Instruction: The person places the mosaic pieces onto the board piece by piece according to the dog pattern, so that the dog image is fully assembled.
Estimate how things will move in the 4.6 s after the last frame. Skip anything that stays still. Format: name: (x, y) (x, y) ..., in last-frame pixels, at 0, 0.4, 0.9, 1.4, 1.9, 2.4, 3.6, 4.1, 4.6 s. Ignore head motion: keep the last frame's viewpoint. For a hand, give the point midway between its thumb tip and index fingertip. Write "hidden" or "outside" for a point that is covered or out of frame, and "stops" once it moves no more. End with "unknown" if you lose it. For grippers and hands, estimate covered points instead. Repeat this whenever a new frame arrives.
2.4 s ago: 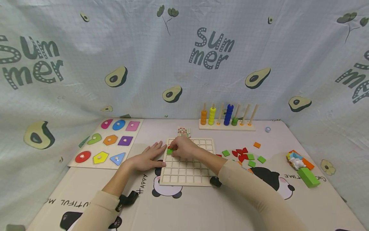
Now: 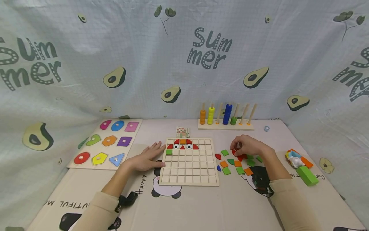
red quarter-circle tile: (234, 151) (231, 149) (192, 141) (176, 152) stops
red quarter-circle tile: (238, 151) (238, 151) (238, 151) (238, 151) (238, 151) (238, 151) (238, 150) (235, 145) (206, 143)
right hand: (230, 152) (227, 149) (191, 141) (174, 151) (173, 152) (175, 151) (235, 151) (232, 146) (205, 143)

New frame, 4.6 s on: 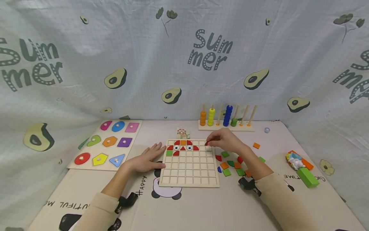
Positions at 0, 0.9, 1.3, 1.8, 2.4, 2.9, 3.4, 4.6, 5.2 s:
red quarter-circle tile: (206, 144) (188, 155) stops
green square tile: (262, 159) (262, 159) (262, 159) (262, 159) (262, 159) (260, 159) (259, 159) (200, 148) (196, 153)
right hand: (205, 144) (185, 157) (185, 156) (186, 155) (224, 142) (254, 158) (255, 159) (197, 146) (192, 152)

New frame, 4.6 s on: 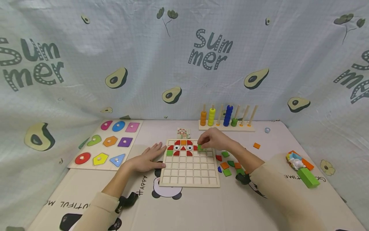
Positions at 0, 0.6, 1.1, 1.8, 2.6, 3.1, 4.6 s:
red quarter-circle tile: (245, 151) (245, 151) (245, 151) (245, 151) (245, 151) (244, 150) (170, 157)
right hand: (198, 146) (192, 151) (193, 152) (218, 141) (243, 151) (242, 150) (168, 156)

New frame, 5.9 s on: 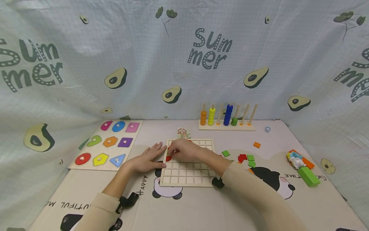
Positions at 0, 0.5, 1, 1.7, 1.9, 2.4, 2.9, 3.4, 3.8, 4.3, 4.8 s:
red quarter-circle tile: (219, 156) (219, 156) (219, 157) (218, 148) (211, 144) (182, 152) (175, 158) stops
right hand: (169, 156) (208, 145) (216, 158) (215, 149) (208, 145) (180, 153) (173, 159) (173, 160) (174, 160) (178, 154) (218, 151)

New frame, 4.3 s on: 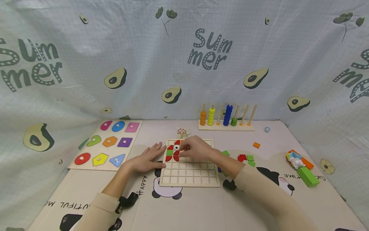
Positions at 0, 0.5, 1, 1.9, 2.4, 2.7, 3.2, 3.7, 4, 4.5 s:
orange square tile: (225, 165) (225, 165) (224, 165) (220, 151) (190, 150) (183, 155) (182, 159) stops
right hand: (178, 154) (217, 151) (222, 164) (216, 150) (187, 149) (179, 154) (179, 158) (180, 158) (190, 148) (230, 150)

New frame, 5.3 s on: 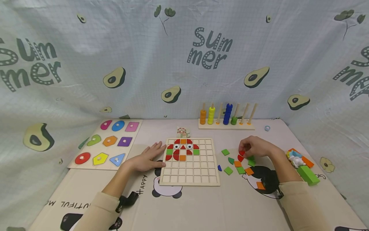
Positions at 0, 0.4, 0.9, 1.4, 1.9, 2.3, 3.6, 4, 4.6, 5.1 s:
red quarter-circle tile: (242, 153) (238, 145) (208, 141) (190, 157) stops
red quarter-circle tile: (240, 158) (240, 158) (240, 158) (240, 158) (240, 158) (240, 158) (240, 157) (239, 156) (213, 144) (193, 152)
right hand: (240, 154) (234, 147) (205, 142) (186, 156) (186, 158) (186, 158) (236, 158) (236, 158) (210, 144) (190, 152)

